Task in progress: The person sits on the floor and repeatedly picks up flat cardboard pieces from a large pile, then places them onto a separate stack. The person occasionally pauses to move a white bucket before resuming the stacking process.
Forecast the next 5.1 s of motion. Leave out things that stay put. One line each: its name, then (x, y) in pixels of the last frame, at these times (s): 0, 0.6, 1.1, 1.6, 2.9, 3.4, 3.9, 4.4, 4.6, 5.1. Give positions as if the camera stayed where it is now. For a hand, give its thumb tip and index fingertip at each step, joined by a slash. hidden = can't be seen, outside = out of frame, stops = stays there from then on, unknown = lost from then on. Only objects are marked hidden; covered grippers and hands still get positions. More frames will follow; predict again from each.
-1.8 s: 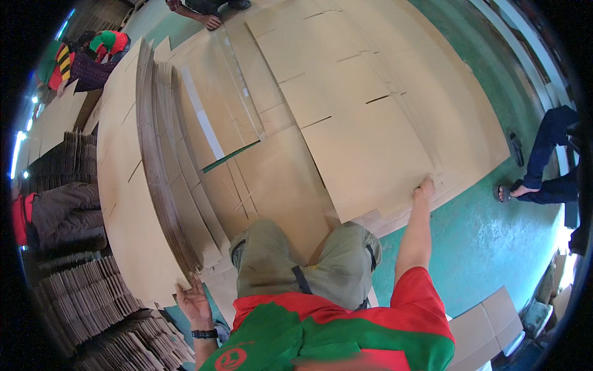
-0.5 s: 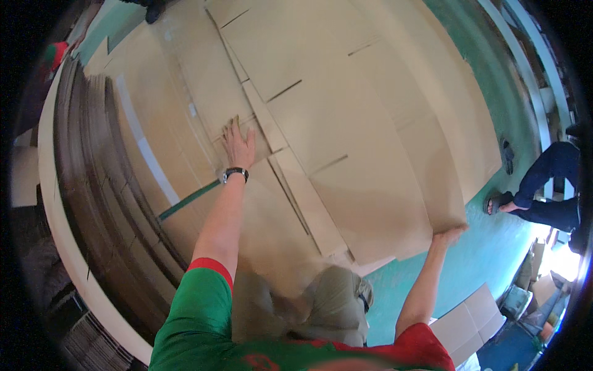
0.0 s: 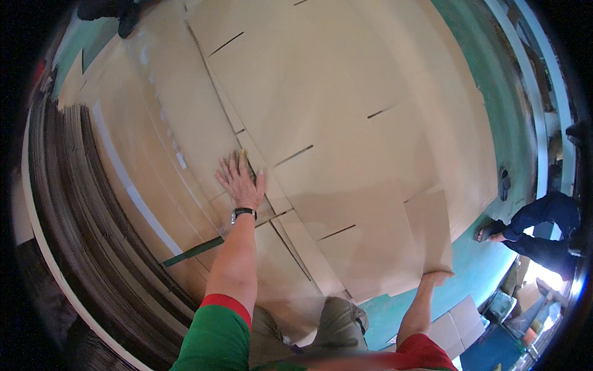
flat slotted cardboard sheet: (334, 139) (327, 133) (336, 266) (336, 266) hidden hidden hidden hidden hidden hidden
flat slotted cardboard sheet: (37, 227) (37, 227) (37, 227) (157, 333) (331, 172) (349, 200) stops
flat slotted cardboard sheet: hidden hidden hidden (137, 360) (137, 360) (137, 360) (133, 332) (139, 365) (144, 367) (202, 324)
left hand: (261, 172)/(241, 152) (260, 164)/(239, 145) (271, 343)/(265, 333) (230, 362)/(230, 351) (235, 343)/(231, 332) outside (143, 359)/(139, 360) outside outside outside
right hand: (455, 273)/(443, 267) (415, 241)/(418, 246) (257, 318)/(254, 303) outside (404, 251)/(402, 244) (332, 278)/(344, 265) outside outside outside (346, 351)/(346, 342)

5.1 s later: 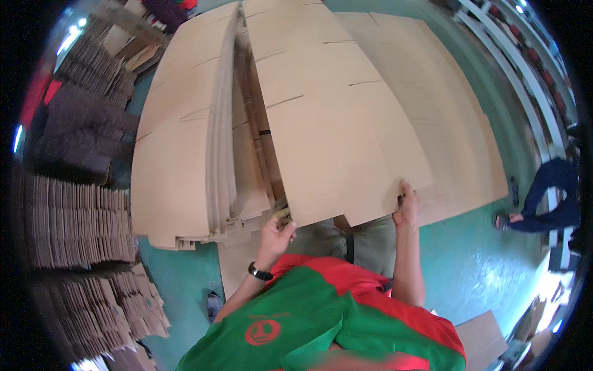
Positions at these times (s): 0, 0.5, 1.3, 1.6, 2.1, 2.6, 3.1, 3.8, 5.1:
flat slotted cardboard sheet: (324, 97) (390, 121) (424, 142) (467, 210) (478, 304) (434, 354) (424, 365) hidden (483, 330)
flat slotted cardboard sheet: (176, 125) (176, 125) (176, 125) (176, 125) (176, 125) (176, 125) (176, 125) (179, 156) (317, 102)
left hand: (295, 222)/(294, 213) (323, 199)/(319, 199) (343, 171)/(341, 176) (393, 152)/(400, 157) (436, 264)/(439, 263) (418, 237)/(423, 225) (307, 192)/(305, 184) (155, 232)/(147, 238) (252, 155)/(246, 139)
right hand: (404, 181)/(403, 179) (448, 201)/(447, 200) (489, 208)/(487, 206) (498, 331)/(498, 328) outside outside outside (430, 278)/(447, 272) (383, 168)/(381, 157)

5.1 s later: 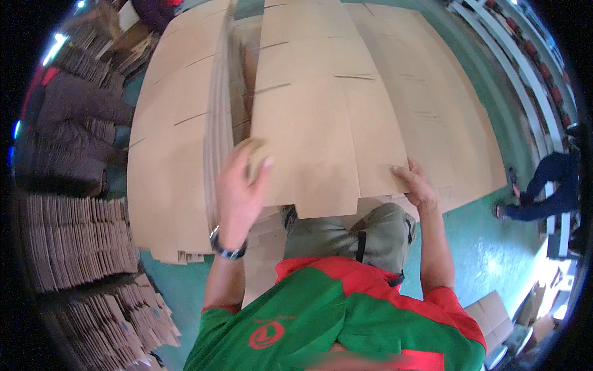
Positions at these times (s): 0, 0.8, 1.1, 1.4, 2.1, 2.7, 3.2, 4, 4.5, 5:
flat slotted cardboard sheet: (320, 97) (388, 116) (393, 117) (409, 120) (456, 158) (445, 149) (436, 130) (448, 173) (443, 167) (437, 151)
left hand: (265, 164)/(256, 146) (329, 126)/(318, 125) (360, 116)/(352, 104) (344, 119)/(330, 114) (374, 176)/(368, 168) (331, 181)/(328, 182) (331, 183)/(328, 182) (454, 128)/(468, 94) (454, 141)/(462, 134) unknown
right hand: (395, 168)/(391, 156) (451, 183)/(449, 172) (452, 185)/(450, 175) (475, 189)/(473, 181) (512, 284)/(516, 269) (497, 287)/(503, 272) (501, 266)/(503, 254) (489, 296)/(492, 284) (486, 281)/(499, 268) (478, 214)/(487, 204)

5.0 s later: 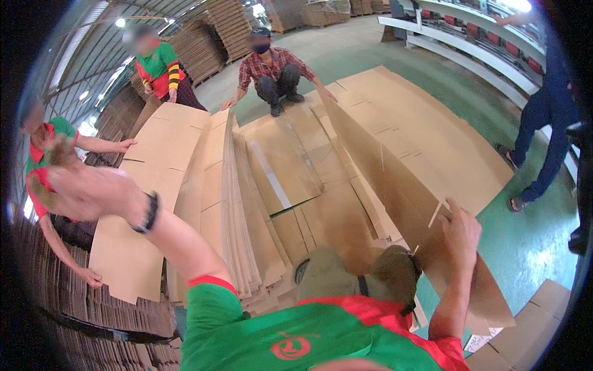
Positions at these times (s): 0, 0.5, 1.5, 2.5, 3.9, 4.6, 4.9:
flat slotted cardboard sheet: (403, 185) (414, 192) outside outside hidden (526, 325) (526, 325)
flat slotted cardboard sheet: (204, 195) (204, 195) (204, 195) (204, 195) (196, 190) (271, 182) (320, 186)
left hand: (120, 118)/(104, 112) (321, 237)/(320, 225) (372, 234)/(378, 223) (302, 225)/(298, 215) (222, 262)/(207, 254) (286, 273)/(291, 270) (276, 256)/(290, 253)
right hand: (444, 217)/(450, 204) (455, 182)/(462, 172) unknown

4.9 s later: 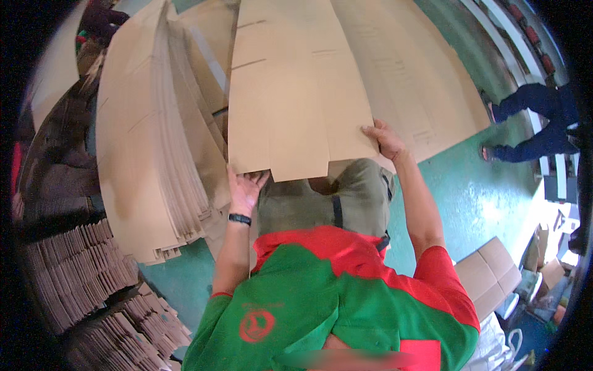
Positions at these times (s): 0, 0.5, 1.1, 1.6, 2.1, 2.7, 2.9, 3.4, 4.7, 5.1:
flat slotted cardboard sheet: (292, 74) (341, 70) (358, 62) (360, 67) (335, 52) stops
flat slotted cardboard sheet: (125, 134) (125, 134) (125, 134) (125, 134) (125, 134) (157, 161) (151, 155) (190, 109) (325, 78) (440, 90)
left hand: (230, 166)/(246, 159) (303, 155)/(314, 156) (347, 151)/(347, 152) (352, 146)/(346, 147) (191, 188)/(174, 183) (223, 219)/(199, 206) (224, 235)/(208, 224) (218, 235)/(224, 223) (308, 174)/(309, 175) (345, 88)/(336, 59)
right hand: (362, 127)/(356, 119) (411, 147)/(403, 145) (417, 143)/(418, 143) (407, 147)/(414, 146) (374, 134)/(380, 126) (178, 194)/(190, 190) (168, 190)/(180, 188) (247, 134)/(247, 134) (391, 144)/(389, 143) (514, 213)/(515, 206)

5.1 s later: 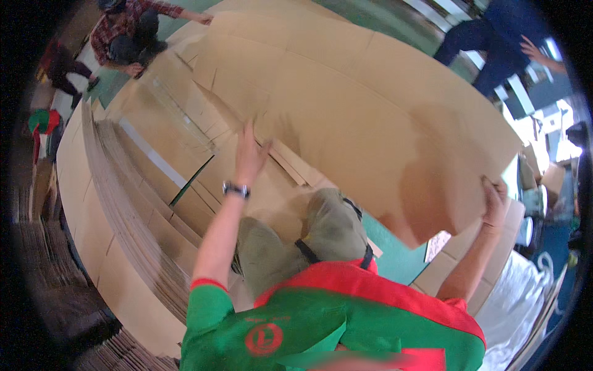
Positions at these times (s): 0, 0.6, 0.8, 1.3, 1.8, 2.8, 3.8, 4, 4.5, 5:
flat slotted cardboard sheet: (357, 116) (464, 266) (466, 291) (433, 285) (481, 233) (481, 233) (481, 233) (481, 233) (481, 233) hidden
flat slotted cardboard sheet: (88, 232) (88, 232) (88, 232) (88, 232) (88, 232) (128, 264) (262, 102) (269, 97) (240, 106) (240, 106)
flat slotted cardboard sheet: hidden hidden hidden hidden hidden hidden (106, 273) (106, 273) (106, 281) (111, 295)
left hand: (271, 141)/(250, 117) (467, 147)/(475, 134) (505, 226)/(519, 221) (450, 241)/(461, 235) (335, 251)/(336, 236) (198, 361)/(192, 366) (181, 313)/(170, 310) (175, 344)/(168, 348) (149, 337)/(148, 347) (163, 329)/(158, 342)
right hand: (486, 183)/(485, 174) (429, 360)/(434, 356) (383, 370)/(382, 369) (370, 359)/(370, 358) (371, 332)/(374, 333) (243, 316)/(230, 302) (356, 121)/(356, 120) (355, 125)/(361, 119) (239, 248)/(231, 234) (181, 291)/(182, 275)

